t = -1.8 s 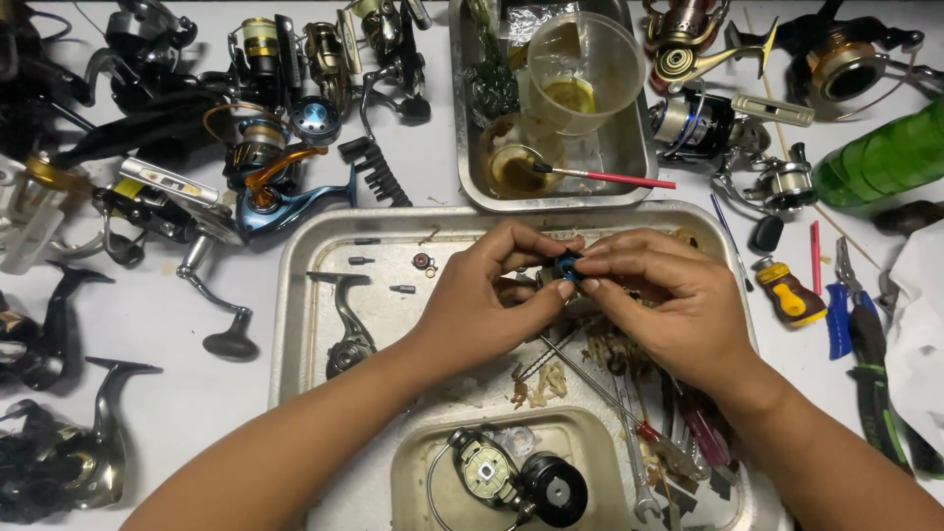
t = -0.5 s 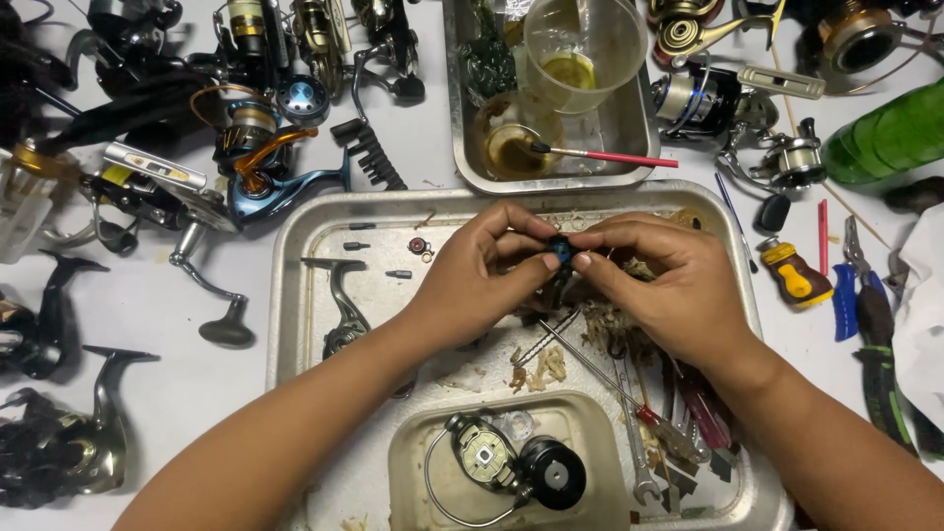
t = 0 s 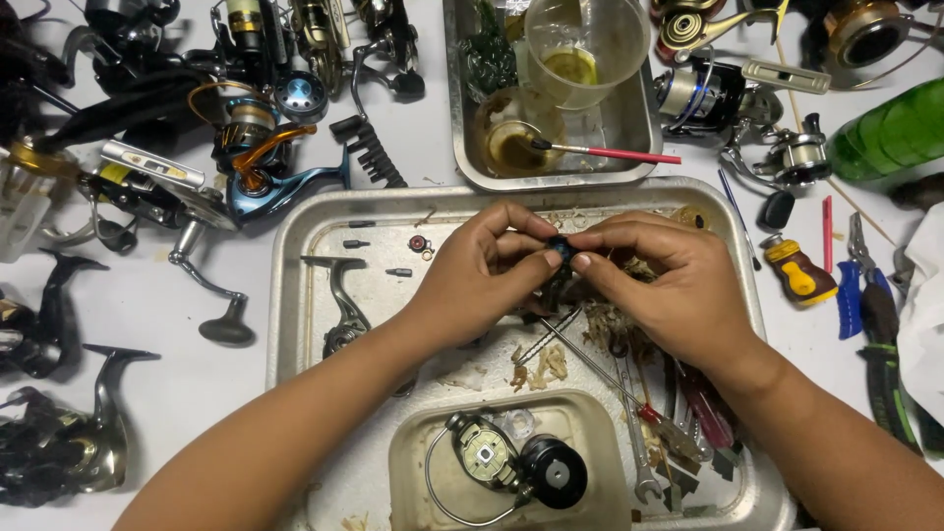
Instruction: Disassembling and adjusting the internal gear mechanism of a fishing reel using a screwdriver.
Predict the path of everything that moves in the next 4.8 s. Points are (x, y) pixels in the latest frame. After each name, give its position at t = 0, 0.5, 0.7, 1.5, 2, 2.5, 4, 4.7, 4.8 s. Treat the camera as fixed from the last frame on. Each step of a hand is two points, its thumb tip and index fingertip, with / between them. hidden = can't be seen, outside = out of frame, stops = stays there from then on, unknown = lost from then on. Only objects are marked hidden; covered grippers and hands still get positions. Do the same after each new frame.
black fishing reel body with silver gear: (556, 267) (554, 268) (560, 268) (558, 270) (558, 269) (562, 263) (575, 259) (570, 250) (566, 241)
left hand: (555, 258)/(549, 242) (540, 251)/(552, 242) (552, 266)/(557, 237) (562, 294)/(565, 245) (559, 293)/(558, 246) (555, 283)/(558, 250) (550, 297)/(563, 278) (550, 283)/(557, 263) (545, 272)/(553, 249)
right hand: (578, 259)/(572, 241) (580, 256)/(574, 238) (583, 258)/(571, 243) (581, 265)/(572, 256) (586, 267)/(573, 256) (584, 263)/(572, 249) (587, 280)/(600, 256) (582, 272)/(592, 244) (585, 274)/(596, 227)

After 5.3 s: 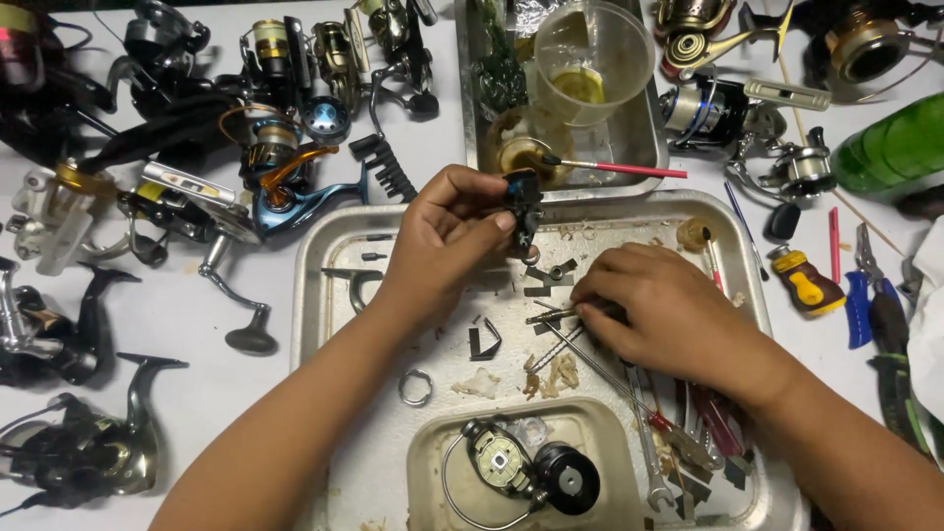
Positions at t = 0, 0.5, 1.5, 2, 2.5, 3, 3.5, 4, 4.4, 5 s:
small thin metal pin: (547, 305) (547, 305) (547, 305) hidden hidden hidden (567, 270) (570, 233) (577, 230) (580, 230)
left hand: (510, 226)/(497, 203) (497, 218)/(483, 196) (482, 209)/(474, 187) (479, 204)/(473, 187) (481, 208)/(477, 187) (479, 207)/(477, 187) (491, 207)/(492, 155) (493, 215)/(497, 170) (488, 218)/(501, 173) (496, 226)/(510, 172)
right hand: (579, 310)/(578, 301) (589, 318)/(596, 314) (571, 309)/(574, 302) (545, 303)/(565, 313) (543, 310)/(572, 312) (563, 300)/(565, 309) (581, 286)/(560, 262) (579, 247)/(584, 225) (591, 234)/(592, 223) (597, 239)/(592, 218)

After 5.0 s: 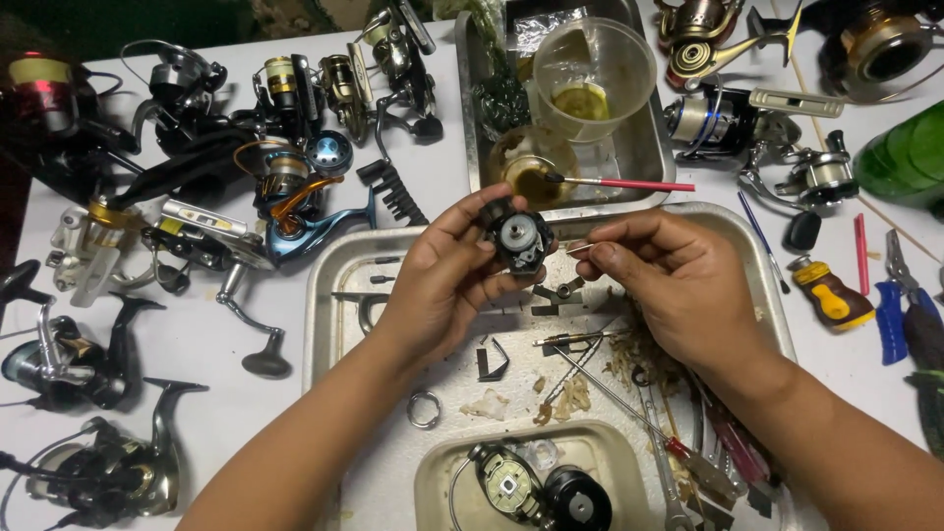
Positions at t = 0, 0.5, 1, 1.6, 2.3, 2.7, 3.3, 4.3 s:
black fishing reel body with silver gear: (516, 236) (522, 243) (524, 245) (528, 248) (537, 253) (539, 254) stops
small thin metal pin: (580, 249) (578, 253) (587, 266) (588, 268) hidden hidden hidden hidden
left hand: (495, 248)/(508, 193) (517, 268)/(512, 203) (523, 271)/(513, 207) (531, 287)/(530, 202) (538, 287)/(535, 199) (532, 280)/(538, 207) (534, 285)/(537, 206) (542, 296)/(532, 225)
right hand: (596, 258)/(592, 237) (594, 261)/(591, 244) (600, 261)/(601, 248) (597, 267)/(600, 245) (596, 280)/(569, 272) (591, 288)/(573, 277) (589, 291)/(568, 279) (591, 287)/(576, 282)

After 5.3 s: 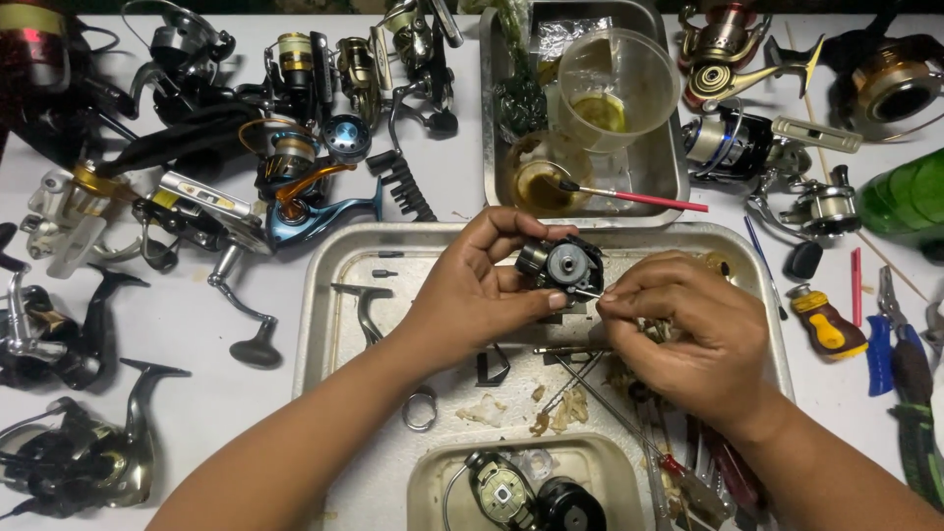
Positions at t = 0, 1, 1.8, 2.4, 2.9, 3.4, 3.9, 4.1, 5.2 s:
right hand: (602, 317)/(614, 313) (587, 311)/(604, 290) (593, 324)/(587, 303) (591, 323)/(620, 277) (595, 327)/(586, 303) (593, 320)/(641, 259) (603, 317)/(652, 240) (598, 316)/(639, 247) (599, 319)/(623, 221)

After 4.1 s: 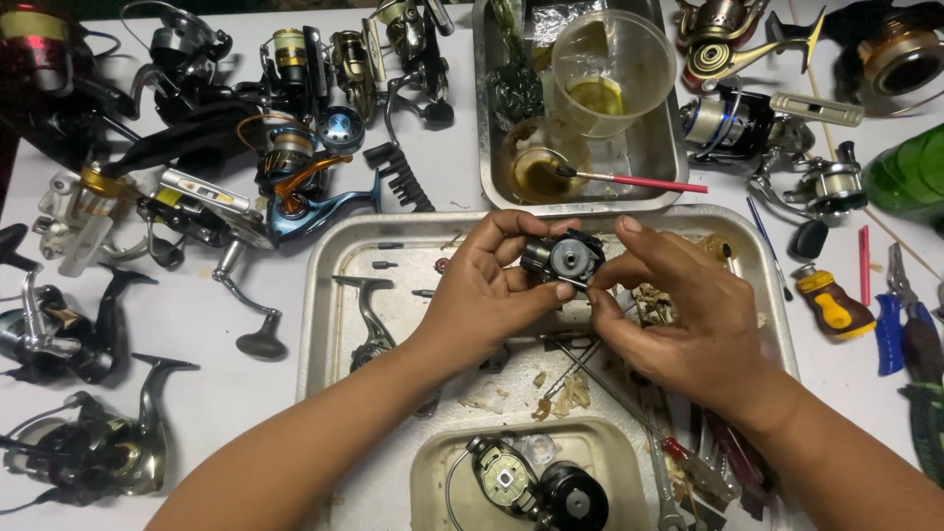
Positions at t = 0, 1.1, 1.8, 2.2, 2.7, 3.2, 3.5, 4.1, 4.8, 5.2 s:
black fishing reel body with silver gear: (563, 260) (564, 258) (557, 258) (559, 266) (560, 265) (556, 267) (548, 260) (542, 256) (544, 258) (541, 250)
left hand: (569, 294)/(547, 238) (570, 294)/(549, 234) (566, 293)/(550, 230) (564, 297)/(568, 219) (556, 300)/(557, 199) (550, 298)/(553, 207) (545, 291)/(542, 205) (540, 285)/(537, 205) (544, 286)/(549, 200) (539, 279)/(546, 192)
right hand: (596, 299)/(630, 227) (596, 303)/(615, 202) (623, 276)/(631, 203) (592, 293)/(594, 223) (589, 294)/(581, 247) (588, 291)/(576, 249) (592, 287)/(593, 276) (571, 302)/(574, 267) (576, 301)/(577, 276) (575, 297)/(572, 266)

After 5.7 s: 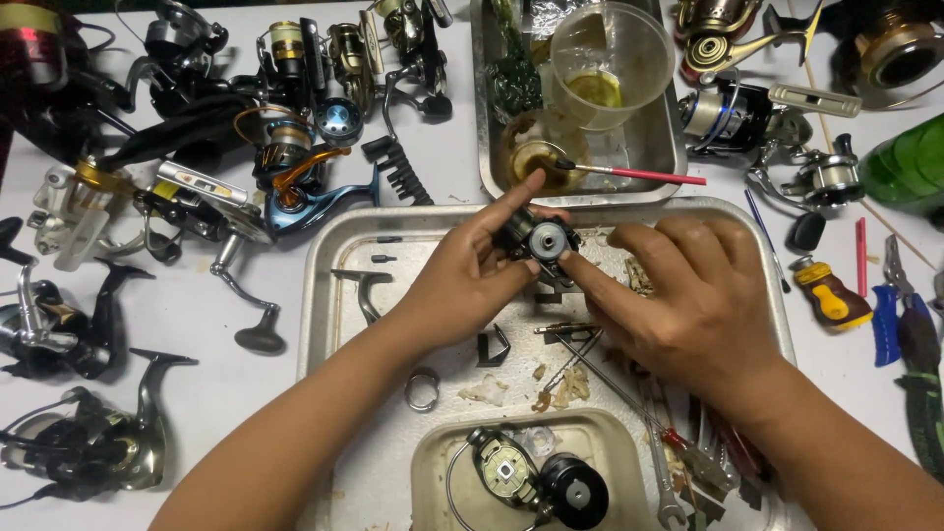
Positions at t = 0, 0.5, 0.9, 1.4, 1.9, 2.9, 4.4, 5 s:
black fishing reel body with silver gear: (541, 242) (542, 243) (544, 247) (547, 253) (547, 255) (548, 245) (552, 243) (556, 228)
left hand: (544, 268)/(544, 171) (538, 262)/(544, 174) (545, 268)/(548, 176) (546, 278)/(550, 180) (546, 278)/(547, 182) (549, 275)/(537, 175) (548, 273)/(557, 204) (549, 277)/(552, 180)
right hand: (587, 277)/(571, 259) (577, 288)/(573, 260) (568, 286)/(566, 268) (573, 294)/(575, 268) (571, 299)/(571, 273) (575, 283)/(591, 256) (568, 292)/(580, 247) (581, 277)/(591, 248)

